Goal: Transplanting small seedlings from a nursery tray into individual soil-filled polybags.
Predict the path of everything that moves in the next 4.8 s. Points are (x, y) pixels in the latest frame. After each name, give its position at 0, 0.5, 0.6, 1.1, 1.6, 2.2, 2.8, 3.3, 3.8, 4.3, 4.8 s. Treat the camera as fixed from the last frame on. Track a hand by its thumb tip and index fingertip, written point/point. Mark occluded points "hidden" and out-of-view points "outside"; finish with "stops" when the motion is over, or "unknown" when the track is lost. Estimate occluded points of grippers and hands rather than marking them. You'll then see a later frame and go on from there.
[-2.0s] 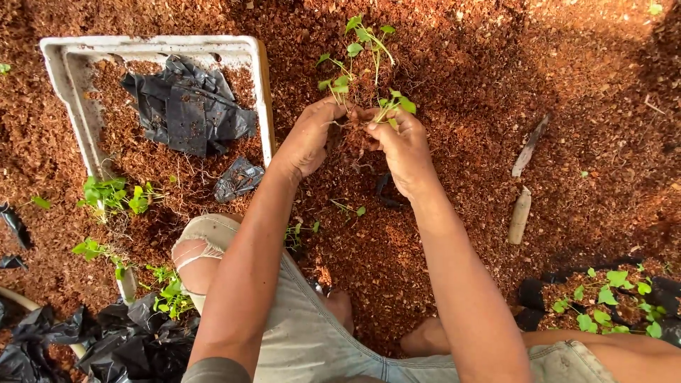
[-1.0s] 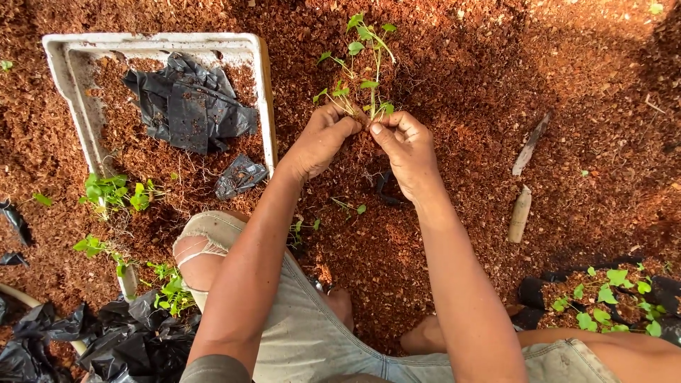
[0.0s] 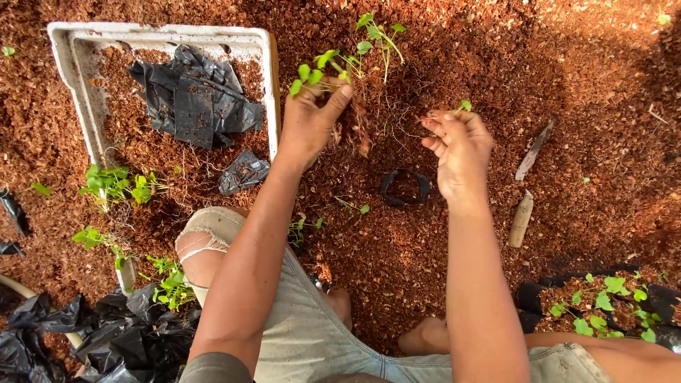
green seedling with roots: (325, 83) (357, 99) (364, 97) (324, 91) (352, 94) (374, 110) (382, 110) (380, 112) (385, 111) (377, 122) (370, 132)
green seedling with round leaves: (460, 109) (380, 113) (384, 113) (450, 90) (446, 109) (395, 117) (404, 123) (400, 123) (398, 124) (437, 74) (437, 74)
left hand: (350, 93)/(348, 91) (372, 118)/(377, 114) (376, 117)/(376, 114) (350, 88)/(351, 100) (365, 101)/(378, 101) (373, 126)/(389, 119) (379, 131)/(380, 127) (376, 132)/(380, 131) (375, 129)/(379, 129) (324, 183)/(332, 179) (360, 165)/(363, 163)
right hand: (438, 115)/(441, 114) (376, 133)/(374, 133) (374, 131)/(374, 129) (426, 106)/(433, 103) (433, 133)/(438, 125) (375, 137)/(397, 102) (384, 138)/(406, 105) (381, 139)/(401, 107) (383, 141)/(396, 110) (439, 92)/(460, 63) (437, 165)/(434, 153)

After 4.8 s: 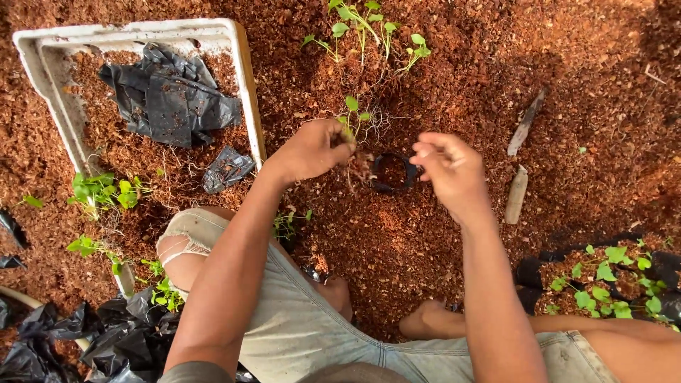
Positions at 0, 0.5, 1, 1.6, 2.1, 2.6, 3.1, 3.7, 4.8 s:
green seedling with roots: (354, 119) (364, 118) hidden hidden hidden (387, 164) (512, 160) (413, 158) (408, 152)
left hand: (345, 154)/(349, 152) (363, 143)/(366, 142) (317, 116)/(308, 96) (277, 136)/(273, 121) (361, 157)/(363, 157) (407, 171)/(407, 172) (388, 171)/(387, 162) (377, 176)/(386, 155) (372, 178)/(370, 169)
right hand: (423, 149)/(420, 137) (393, 168)/(389, 156) (442, 189)/(456, 170) (438, 191)/(448, 180) (387, 165)/(382, 150) (412, 173)/(404, 164) (485, 170)/(488, 164) (413, 169)/(415, 148) (415, 159)/(417, 136)

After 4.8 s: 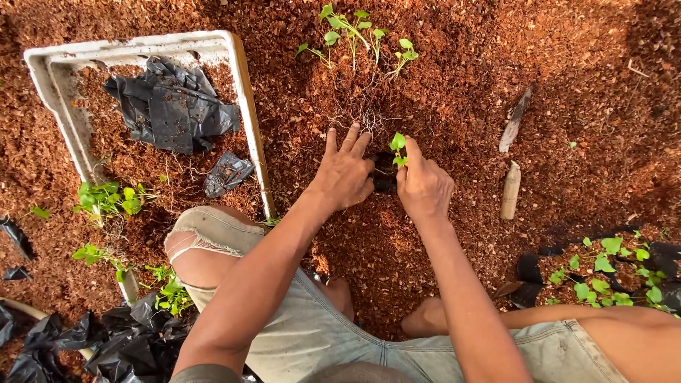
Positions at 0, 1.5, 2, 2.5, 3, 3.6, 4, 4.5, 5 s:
green seedling with roots: (399, 152) (385, 179) (388, 182) (386, 177) (385, 157) (382, 148) (384, 160) (384, 173) (385, 168)
left hand: (364, 180)/(362, 171) (377, 178)/(378, 176) (372, 178)/(381, 174) (376, 171)/(379, 173) (374, 166)/(376, 163) (380, 158)/(381, 154) (379, 175)/(377, 171) (378, 179)/(379, 174) (378, 183)/(382, 181)
right hand: (407, 159)/(407, 136) (424, 216)/(417, 200) (400, 171)/(393, 150) (400, 169)/(384, 144) (408, 226)/(403, 200) (398, 180)/(400, 162) (391, 200)/(382, 188) (406, 205)/(414, 193) (417, 180)/(409, 164)

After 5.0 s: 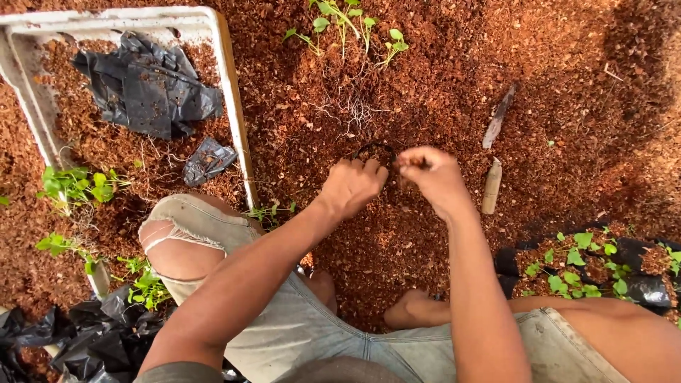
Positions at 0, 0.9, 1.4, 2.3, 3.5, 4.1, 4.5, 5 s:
green seedling with roots: (373, 163) (376, 152) (371, 143) (379, 154) (385, 161) stops
left hand: (365, 178)/(369, 176) (367, 160)/(368, 158) (371, 155)/(371, 152) (370, 163)/(373, 154) (364, 166)/(366, 160) (357, 165)/(361, 162) (356, 163)/(358, 155) (362, 165)/(365, 160)
right hand: (404, 175)/(397, 159) (404, 160)/(398, 153) (387, 208)/(388, 196) (390, 168)/(389, 160) (390, 168)/(388, 156) (385, 177)/(386, 165) (389, 172)/(389, 166) (386, 170)/(388, 160)

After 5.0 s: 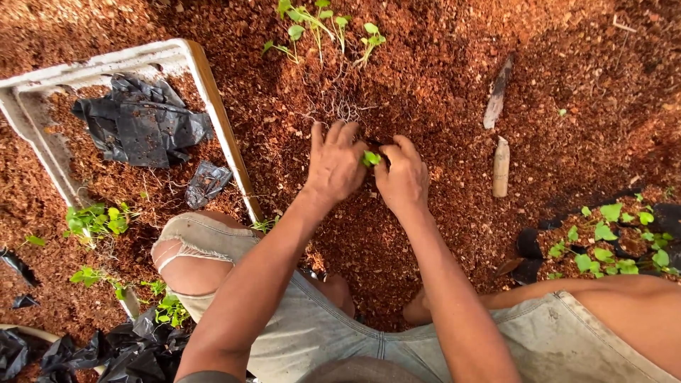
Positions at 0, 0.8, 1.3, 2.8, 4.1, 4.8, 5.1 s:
green seedling with roots: (371, 159) (378, 165) (367, 155) (366, 154) (366, 154) (376, 154) (372, 143)
left hand: (355, 164)/(358, 158) (372, 170)/(365, 160) (357, 153)/(360, 157) (340, 150)/(336, 148) (355, 159)/(364, 151) (369, 155)/(366, 152) (366, 149)/(366, 146)
right hand: (382, 165)/(382, 154) (411, 169)/(406, 152) (387, 161)/(378, 156) (374, 151)/(367, 146) (383, 164)/(382, 155) (404, 193)/(403, 180) (391, 163)/(387, 153)

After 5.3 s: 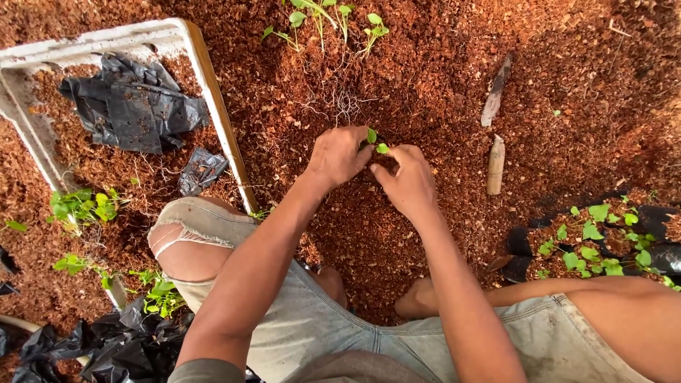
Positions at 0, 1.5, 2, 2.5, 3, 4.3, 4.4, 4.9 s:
small black polybag: (373, 161) (375, 167) (373, 163) (373, 163) (373, 163) (373, 163) (370, 160) (427, 131)
green seedling with roots: (377, 143) (375, 156) (375, 156) (375, 156) (375, 156) (369, 153) (370, 151) (450, 110)
left hand: (368, 150)/(368, 145) (362, 165)/(367, 154) (354, 160)/(357, 151) (347, 148)/(349, 143) (347, 151)/(358, 143) (357, 164)/(359, 144) (358, 162)/(360, 140) (367, 137)/(368, 109)
right hand: (381, 165)/(387, 153) (385, 163)/(383, 152) (409, 188)/(409, 178) (411, 167)/(406, 159) (387, 142)/(377, 139) (389, 159)/(395, 155) (386, 160)/(391, 164) (466, 136)/(464, 129)

